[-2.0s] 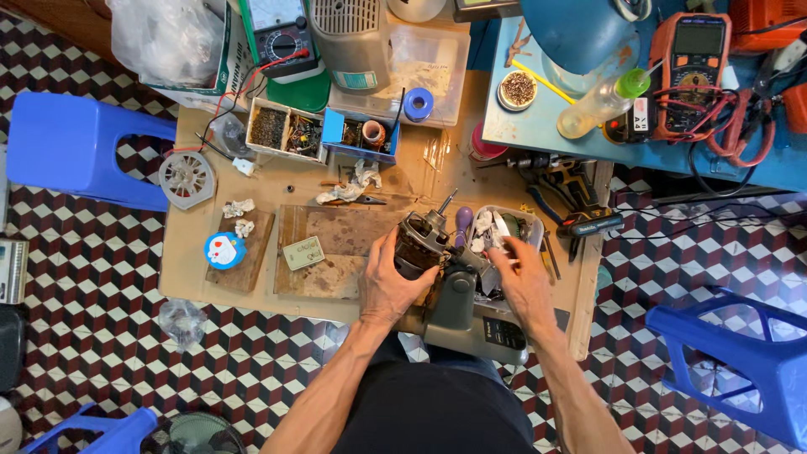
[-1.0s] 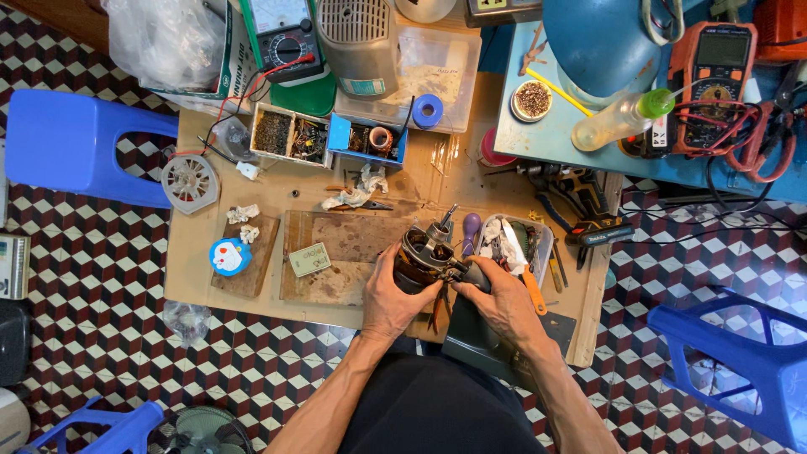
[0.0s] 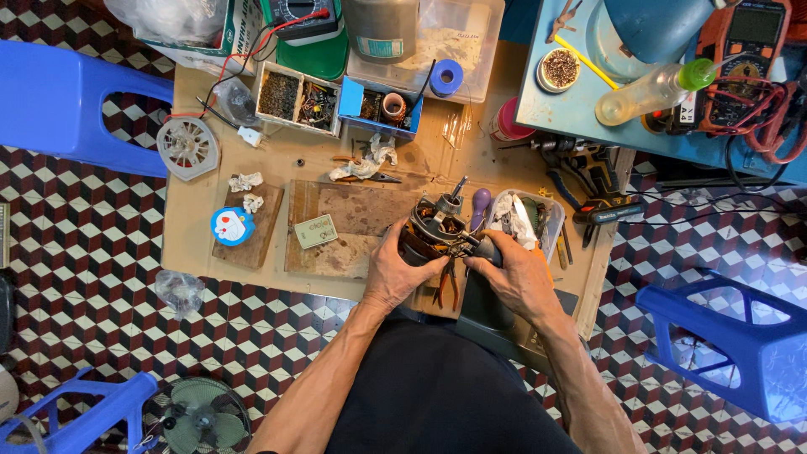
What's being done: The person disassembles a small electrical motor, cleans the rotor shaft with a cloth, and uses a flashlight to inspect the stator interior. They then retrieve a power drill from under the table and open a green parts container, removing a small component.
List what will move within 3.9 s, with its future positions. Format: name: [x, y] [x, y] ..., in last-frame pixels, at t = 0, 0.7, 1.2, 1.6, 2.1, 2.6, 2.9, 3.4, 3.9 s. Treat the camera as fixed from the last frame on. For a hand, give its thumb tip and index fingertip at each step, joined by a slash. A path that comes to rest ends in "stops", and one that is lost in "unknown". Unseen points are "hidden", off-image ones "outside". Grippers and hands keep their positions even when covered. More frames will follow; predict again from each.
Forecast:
rotor with steel shaft: [451, 198] [454, 192] [461, 193] [461, 199] [436, 227] stops
metal motor end cover: [440, 218] [443, 212] [449, 211] [451, 215] [450, 212] [456, 210] [463, 210] [479, 209] [523, 186]
right hand: [470, 260]/[478, 237] [476, 257]/[488, 233] [480, 262]/[491, 234] [478, 268]/[493, 244] [477, 263]/[491, 224] [481, 266]/[490, 234] [485, 268]/[497, 232] [497, 270]/[509, 236] [532, 250]/[536, 219]

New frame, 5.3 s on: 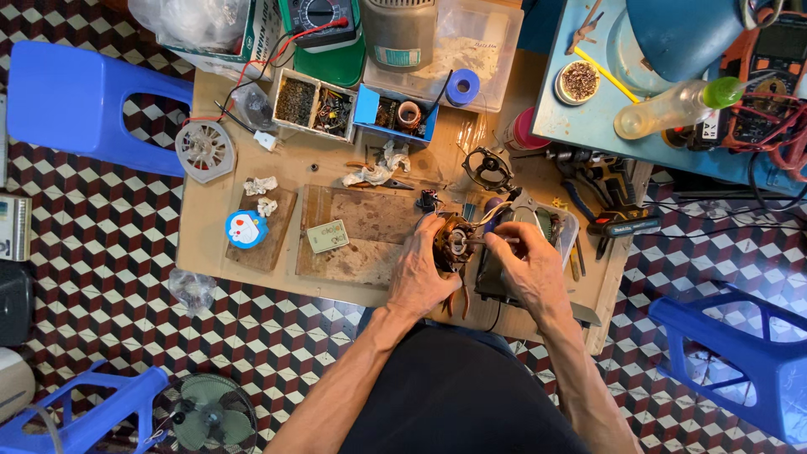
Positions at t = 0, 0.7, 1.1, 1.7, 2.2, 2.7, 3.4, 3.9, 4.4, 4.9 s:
right hand: [491, 239]/[497, 231] [490, 248]/[505, 252] [490, 244]/[505, 260] [514, 253]/[512, 241] [508, 255]/[513, 241] [494, 246]/[514, 251] [500, 240]/[523, 258] [502, 234]/[519, 271] [507, 229]/[520, 261] [496, 247]/[525, 258]

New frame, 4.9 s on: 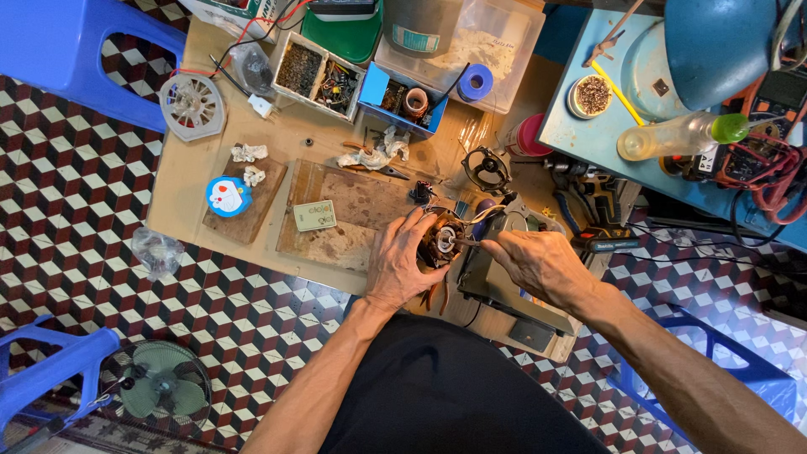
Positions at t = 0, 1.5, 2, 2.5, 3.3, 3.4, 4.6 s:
rotor with steel shaft: [446, 238] [450, 240] [474, 243] [506, 236] [491, 324] [490, 337] [461, 271]
crumpled white cloth: [377, 153] [377, 153] [377, 153] [377, 153] [390, 161] [395, 163] [204, 136]
left hand: [448, 271]/[431, 215] [447, 268]/[431, 216] [451, 271]/[430, 218] [378, 198]/[362, 176] [392, 168]/[394, 155] [400, 166]/[405, 154] [214, 109]/[202, 114]
right hand: [487, 249]/[512, 264] [496, 247]/[502, 264] [536, 251]/[542, 274] [605, 292]/[581, 316] [529, 407]/[500, 417] [523, 418]/[493, 427] [506, 369]/[477, 390]

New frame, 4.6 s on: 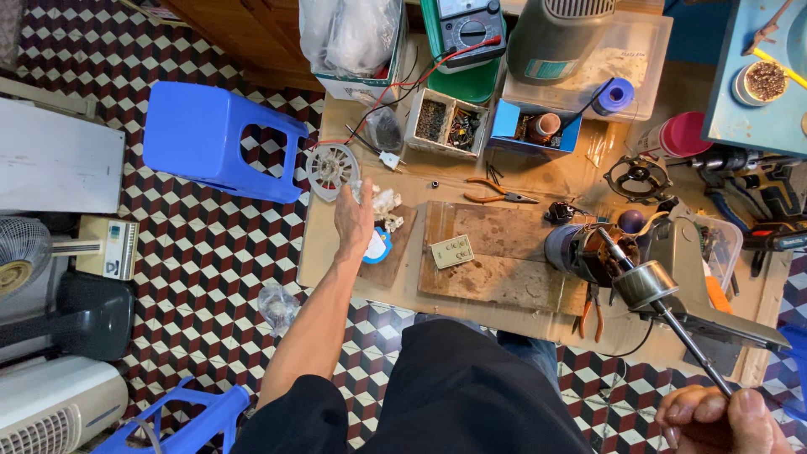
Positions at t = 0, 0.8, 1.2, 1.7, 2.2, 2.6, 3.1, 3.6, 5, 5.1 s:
rotor with steel shaft: [644, 286] [650, 301] [655, 337] [700, 368] [661, 370] [692, 365] [729, 376] [720, 366] [579, 278] [592, 267]
crumpled white cloth: [357, 192] [439, 225] [615, 290] [661, 342] [621, 341] [652, 343] [697, 351] [688, 340] [541, 262] [550, 251]
left hand: [374, 165]/[357, 173] [449, 208]/[448, 217] [614, 271]/[627, 270] [661, 332]/[674, 327] [631, 332]/[642, 332] [671, 329]/[680, 337] [714, 357]/[725, 354] [706, 348]/[712, 342] [566, 263]/[560, 261] [577, 252]/[573, 249]
right hand: [749, 394]/[711, 423] [755, 440]/[695, 440] outside outside outside outside outside outside [642, 357]/[615, 390] [662, 349]/[633, 381]

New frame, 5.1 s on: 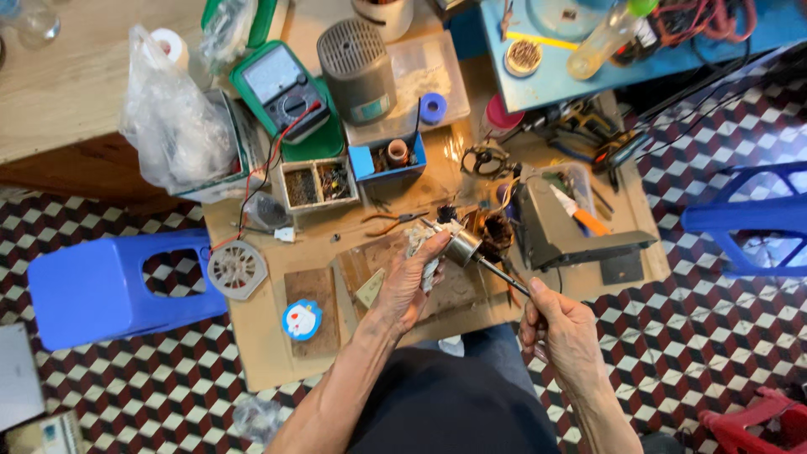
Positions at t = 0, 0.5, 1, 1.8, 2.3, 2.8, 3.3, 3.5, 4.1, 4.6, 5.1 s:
rotor with steel shaft: [460, 245] [509, 119] [500, 96] [500, 90] [513, 90] [527, 84] [528, 80] [528, 77] stops
crumpled white cloth: [424, 247] [475, 124] [474, 99] [473, 94] [485, 89] [495, 84] [493, 82] [490, 82] [493, 76] [477, 81] [461, 106]
left hand: [441, 239]/[442, 236] [497, 109]/[497, 115] [484, 85]/[482, 89] [484, 80]/[483, 87] [502, 75]/[500, 89] [511, 65]/[506, 89] [520, 69]/[510, 76] [515, 73]/[507, 80] [515, 65]/[511, 72] [481, 59]/[489, 77] [466, 87]/[468, 97]
right hand: [541, 283]/[534, 321] [586, 145]/[575, 174] [561, 124]/[549, 139] [558, 127]/[556, 123] [541, 115]/[555, 86] [525, 99]/[519, 92] [525, 95]/[519, 90] [531, 87]/[518, 87] [546, 73]/[520, 81] [562, 63]/[523, 79] [558, 68]/[516, 88]

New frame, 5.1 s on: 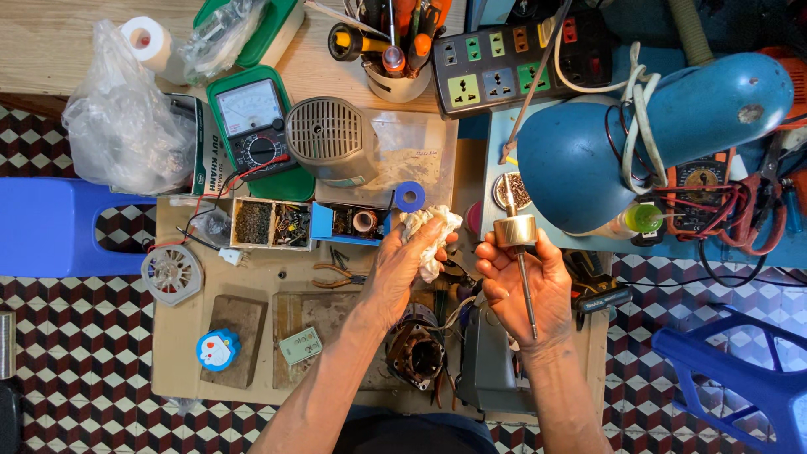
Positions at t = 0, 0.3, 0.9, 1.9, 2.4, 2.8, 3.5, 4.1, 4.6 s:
rotor with steel shaft: [516, 231] [511, 231] [496, 233] [497, 237] [497, 237] [489, 235] [487, 235] [479, 228] [481, 220]
crumpled white cloth: [429, 235] [424, 238] [409, 248] [405, 260] [443, 260] [455, 258] [454, 269] [457, 264] [462, 255]
left hand: [437, 223]/[443, 222] [431, 226]/[436, 225] [418, 246]/[423, 227] [418, 226]/[415, 250] [469, 249]/[467, 255] [489, 243]/[480, 254] [473, 244]/[478, 265] [461, 236]/[483, 234] [472, 229]/[486, 228]
right hand: [544, 234]/[494, 236] [539, 233]/[489, 236] [501, 240]/[492, 233] [484, 250]/[509, 235] [480, 246]/[513, 232] [479, 248]/[506, 230] [479, 254]/[508, 232] [501, 270]/[525, 248] [510, 282]/[485, 282]

